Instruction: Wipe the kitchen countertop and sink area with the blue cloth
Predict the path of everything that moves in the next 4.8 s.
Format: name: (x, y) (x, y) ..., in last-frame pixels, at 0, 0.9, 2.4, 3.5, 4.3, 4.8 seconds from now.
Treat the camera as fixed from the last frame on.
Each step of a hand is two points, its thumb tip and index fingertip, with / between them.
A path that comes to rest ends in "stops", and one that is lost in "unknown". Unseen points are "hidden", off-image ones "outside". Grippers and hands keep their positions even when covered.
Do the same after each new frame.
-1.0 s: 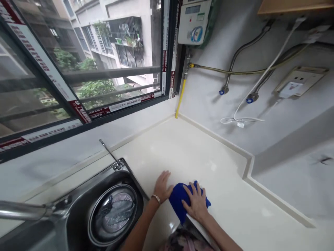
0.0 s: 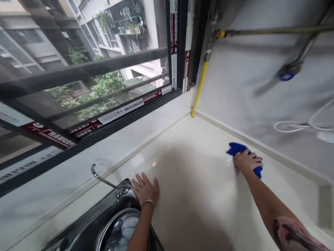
blue cloth: (244, 158) (149, 160) (161, 143) (151, 158) stops
right hand: (239, 152)/(246, 151) (145, 163)/(143, 156) (156, 142)/(155, 136) (142, 154)/(140, 147) (142, 154)/(142, 147) (144, 152)/(141, 147)

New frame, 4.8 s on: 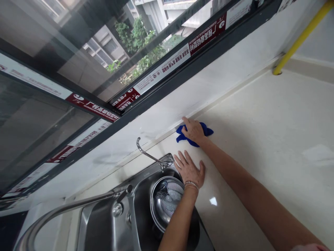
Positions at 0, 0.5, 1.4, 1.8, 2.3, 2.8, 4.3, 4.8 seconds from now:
blue cloth: (194, 133) (193, 133) (193, 133) (193, 133) (192, 132) (192, 132) (191, 142) (272, 100)
right hand: (185, 126)/(182, 119) (186, 126)/(183, 120) (184, 125)/(182, 120) (184, 123)/(182, 120) (184, 123)/(180, 122) (186, 122)/(182, 119) (183, 143)/(180, 139) (256, 93)/(258, 91)

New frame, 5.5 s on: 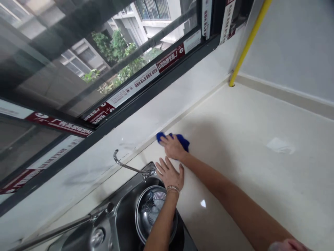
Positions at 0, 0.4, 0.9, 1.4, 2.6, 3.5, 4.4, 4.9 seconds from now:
blue cloth: (174, 142) (187, 137) (174, 143) (173, 153) (194, 151) stops
left hand: (178, 166)/(165, 159) (178, 166)/(165, 158) (181, 167)/(167, 159) (182, 168)/(166, 160) (184, 168)/(167, 159) (184, 167)/(167, 159) (185, 168)/(168, 159) (171, 188)/(174, 179)
right hand: (165, 149)/(161, 144) (181, 139)/(176, 134) (164, 145)/(162, 142) (164, 153)/(166, 155) (158, 142)/(159, 143) (154, 145)/(156, 147) (155, 144)/(158, 143) (168, 141)/(171, 143)

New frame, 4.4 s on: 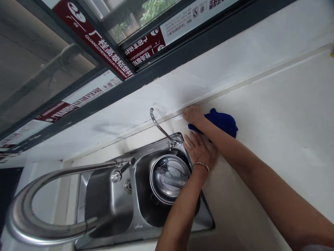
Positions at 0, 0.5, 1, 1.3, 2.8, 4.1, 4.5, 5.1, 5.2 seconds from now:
left hand: (214, 147)/(196, 133) (199, 162)/(203, 155) (161, 126)/(160, 128) (167, 121)/(159, 124) (164, 122)/(157, 130) (162, 123)/(155, 129) (147, 130)/(142, 136) unknown
right hand: (185, 113)/(186, 113) (202, 113)/(203, 117) (200, 113)/(201, 117) (200, 113)/(201, 117) (200, 112)/(201, 116) (200, 112)/(200, 117) stops

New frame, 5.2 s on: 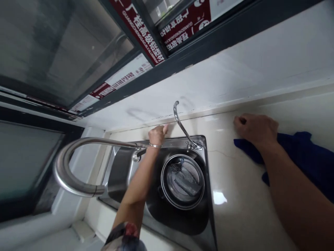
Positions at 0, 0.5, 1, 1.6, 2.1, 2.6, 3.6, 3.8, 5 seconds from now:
blue cloth: (293, 160) (293, 160) (293, 160) (293, 160) (293, 160) (293, 160) (293, 160) (293, 160) (195, 124)
left hand: (165, 125)/(163, 133) (155, 140)/(161, 147) (164, 145)/(168, 153) (171, 143)/(171, 151) (170, 133)/(171, 134) (156, 129)/(149, 127) (175, 129)/(174, 124) (184, 124)/(187, 123) (161, 122)/(166, 125)

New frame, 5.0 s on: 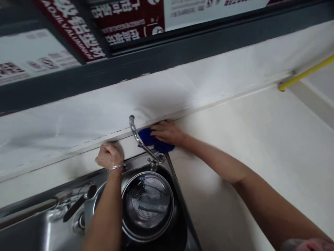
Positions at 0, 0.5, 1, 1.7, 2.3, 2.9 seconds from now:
blue cloth: (157, 139) (232, 112) (163, 135) (222, 223) (175, 135) (186, 157)
left hand: (106, 145)/(116, 147) (109, 143)/(115, 144) (113, 141)/(117, 143) stops
right hand: (155, 135)/(151, 135) (233, 108)/(231, 104) (157, 137)/(156, 132) (222, 239)/(214, 226) (168, 138)/(159, 127) (175, 170)/(165, 162)

